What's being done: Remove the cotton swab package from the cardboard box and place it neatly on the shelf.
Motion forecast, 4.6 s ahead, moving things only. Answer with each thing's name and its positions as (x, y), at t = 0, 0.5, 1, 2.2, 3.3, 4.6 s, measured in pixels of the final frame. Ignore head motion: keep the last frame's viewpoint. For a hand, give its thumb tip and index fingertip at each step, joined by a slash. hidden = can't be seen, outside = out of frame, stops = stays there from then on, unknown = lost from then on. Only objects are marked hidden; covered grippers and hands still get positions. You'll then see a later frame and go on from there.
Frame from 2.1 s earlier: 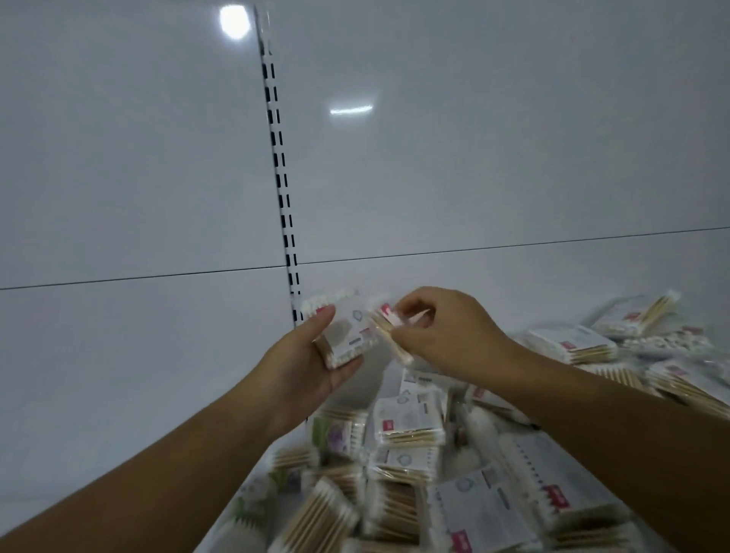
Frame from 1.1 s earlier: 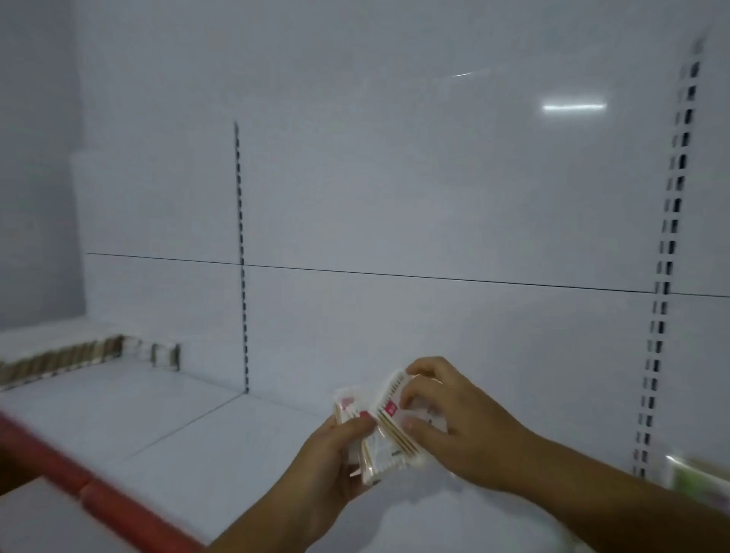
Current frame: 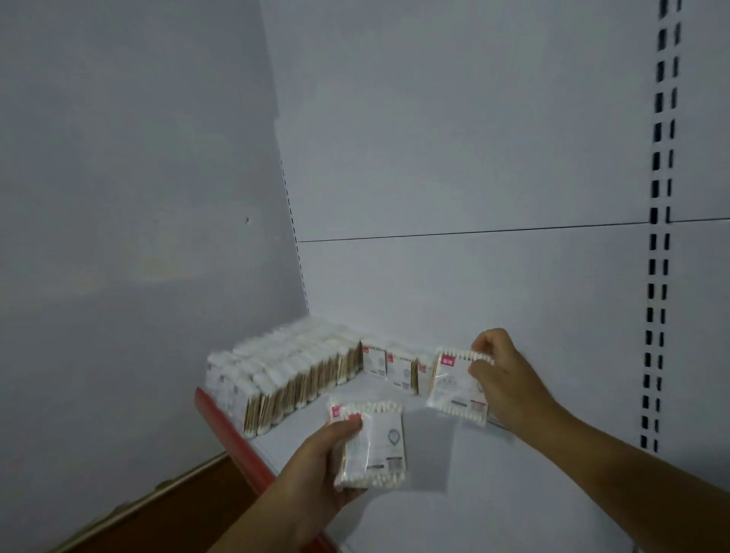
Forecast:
white cotton swab pack with red logo: (339, 415) (348, 347) (345, 356) (369, 382) (384, 379) hidden
white cotton swab pack with red logo: (372, 445) (388, 384) (390, 389) (434, 383) stops
white cotton swab pack with red logo: (461, 385) hidden hidden (386, 363) stops
left hand: (371, 443)/(387, 432) (354, 359)/(377, 351) (354, 363)/(373, 356) (363, 400)/(382, 379) (402, 361)/(418, 352) unknown

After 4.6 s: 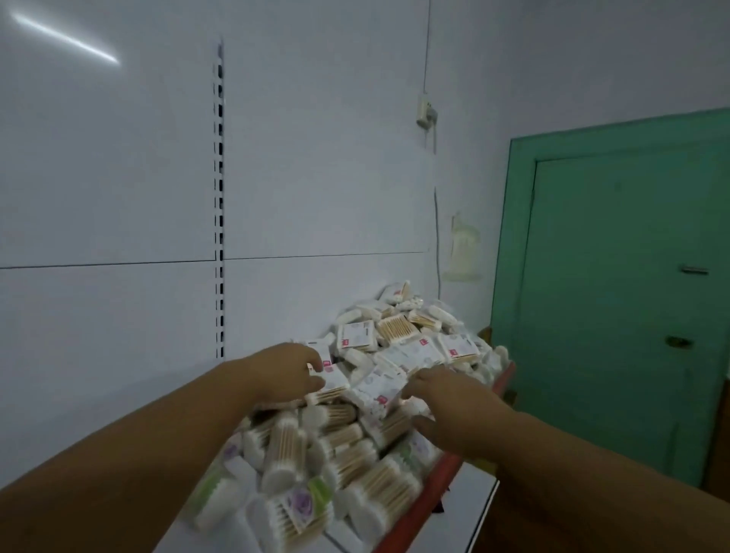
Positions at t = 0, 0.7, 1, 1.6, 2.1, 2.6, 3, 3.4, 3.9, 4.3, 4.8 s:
white cotton swab pack with red logo: (378, 391) (376, 386) (318, 315) (253, 380) (258, 347) (182, 410) hidden hidden hidden hidden hidden
white cotton swab pack with red logo: (327, 383) (327, 383) (327, 383) (337, 374) (298, 355) (243, 410) outside hidden hidden hidden hidden
white cotton swab pack with red logo: (316, 352) (316, 352) (316, 352) (316, 352) (316, 352) (308, 336) outside hidden hidden hidden hidden
left hand: (326, 380)/(324, 368) (315, 369)/(312, 391) (351, 313)/(336, 320) (270, 360)/(256, 362) (305, 352)/(289, 343) (247, 403)/(223, 392) outside unknown
right hand: (405, 412)/(392, 389) (387, 371)/(387, 375) (337, 326)/(343, 328) (344, 365)/(329, 365) (323, 324)/(311, 312) (305, 340)/(299, 314) outside unknown

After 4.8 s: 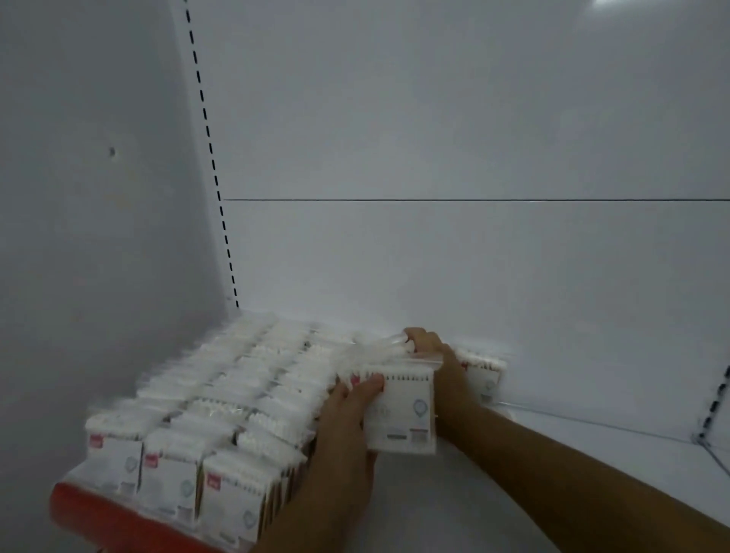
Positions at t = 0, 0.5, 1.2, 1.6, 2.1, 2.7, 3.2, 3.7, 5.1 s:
white cotton swab pack with red logo: (351, 379) (376, 371) (405, 363) (401, 359) (445, 382) (434, 386) (439, 389) hidden hidden
white cotton swab pack with red logo: (399, 407) (430, 378) (446, 391) (489, 385) (494, 390) (493, 400) stops
white cotton swab pack with red logo: (383, 347) (384, 358) (384, 358) (384, 358) (384, 358) (377, 372) (375, 373) (383, 382) hidden
left hand: (387, 385)/(390, 365) (417, 351)/(431, 354) (445, 368)/(435, 356) (368, 341)/(399, 337) (434, 383)/(448, 361) (445, 389)/(407, 340) (446, 396)/(408, 346) (474, 415)/(461, 375) unknown
right hand: (393, 364)/(395, 346) (478, 414)/(481, 391) (457, 376)/(460, 344) (500, 375)/(502, 356) (487, 352)/(479, 324) (495, 404)/(502, 377) (489, 411)/(497, 366) (617, 449)/(622, 386) unknown

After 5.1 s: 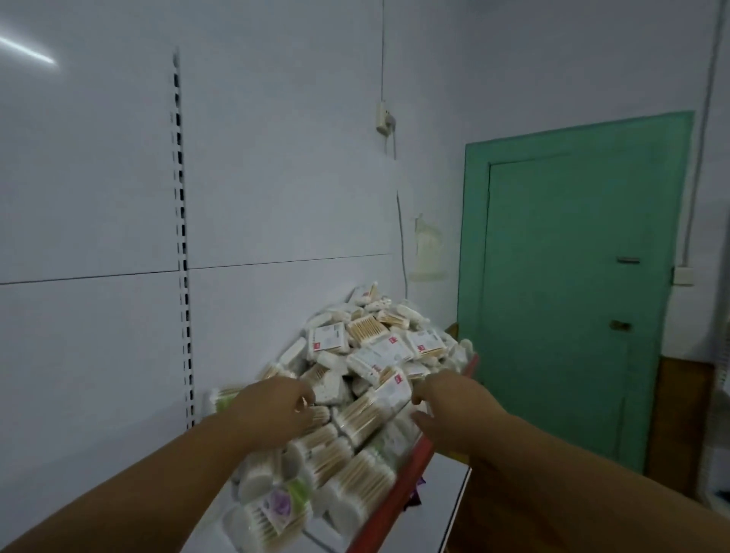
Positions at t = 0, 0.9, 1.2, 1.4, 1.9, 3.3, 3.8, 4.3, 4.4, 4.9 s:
white cotton swab pack with red logo: (376, 405) (327, 308) (280, 331) (273, 332) (292, 330) hidden hidden hidden hidden hidden
white cotton swab pack with red logo: hidden (360, 349) (340, 359) (343, 333) (326, 326) hidden hidden hidden hidden hidden
left hand: (316, 406)/(318, 399) (326, 319)/(328, 304) (281, 336)/(282, 326) (274, 337)/(275, 328) (311, 340)/(314, 326) unknown
right hand: (408, 408)/(409, 396) (342, 296)/(338, 312) (346, 374)/(341, 359) (342, 341)/(350, 345) (356, 343)/(352, 340) unknown

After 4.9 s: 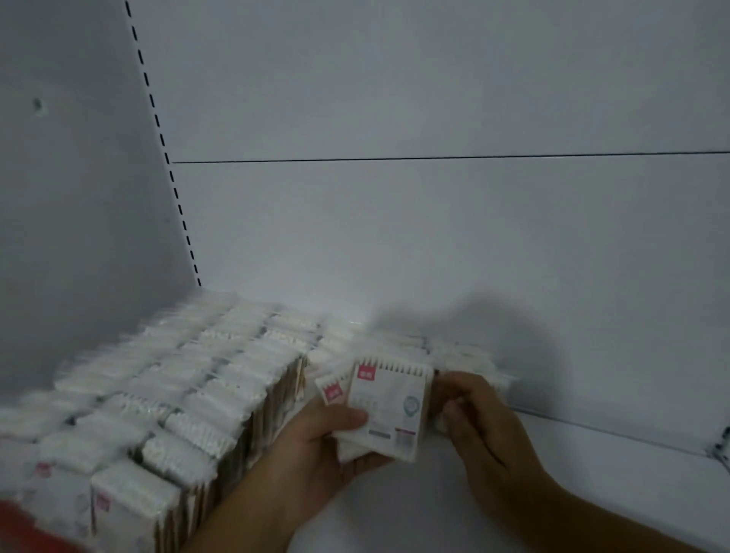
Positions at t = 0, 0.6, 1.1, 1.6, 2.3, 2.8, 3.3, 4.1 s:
white cotton swab pack with red logo: (334, 391) (351, 419) (404, 463) (401, 414) (388, 408) hidden hidden hidden
white cotton swab pack with red logo: (388, 407) (430, 406) (450, 416) (469, 426) (454, 419) hidden hidden hidden
left hand: (369, 458)/(395, 395) (326, 370)/(379, 387) (405, 496)/(421, 452) (390, 432)/(400, 417) (395, 459)/(416, 454) outside unknown
right hand: (440, 402)/(428, 382) (421, 389)/(434, 368) (388, 463)/(377, 410) (442, 398)/(437, 366) (447, 417)/(446, 365) outside unknown

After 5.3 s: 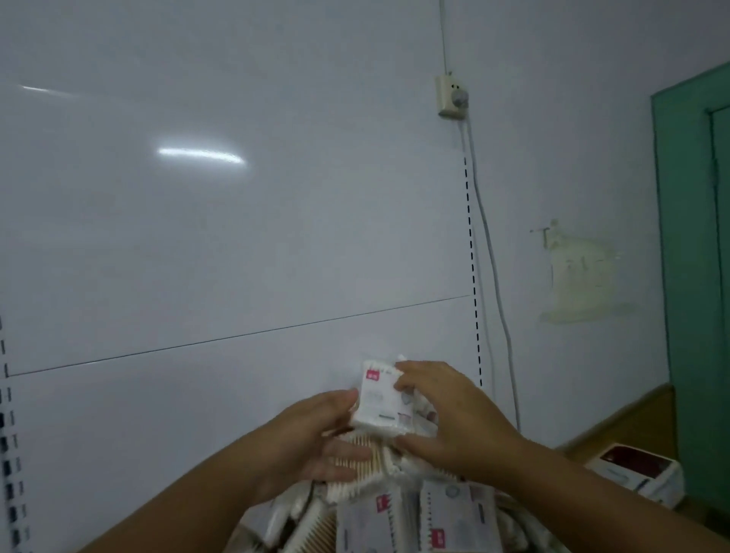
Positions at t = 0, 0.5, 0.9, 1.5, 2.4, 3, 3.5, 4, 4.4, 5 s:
white cotton swab pack with red logo: (388, 399) (247, 412) (225, 395) (161, 445) outside hidden hidden hidden hidden hidden
white cotton swab pack with red logo: hidden (367, 381) (327, 352) (201, 435) hidden hidden hidden hidden hidden hidden
white cotton swab pack with red logo: hidden (327, 414) (327, 414) (317, 420) outside hidden hidden hidden hidden hidden
left hand: (360, 398)/(371, 406) (250, 412)/(260, 404) (224, 390)/(250, 391) (161, 432)/(188, 431) outside unknown
right hand: (383, 440)/(384, 387) (384, 359)/(401, 354) (373, 335)/(371, 322) (332, 426)/(327, 396) outside unknown

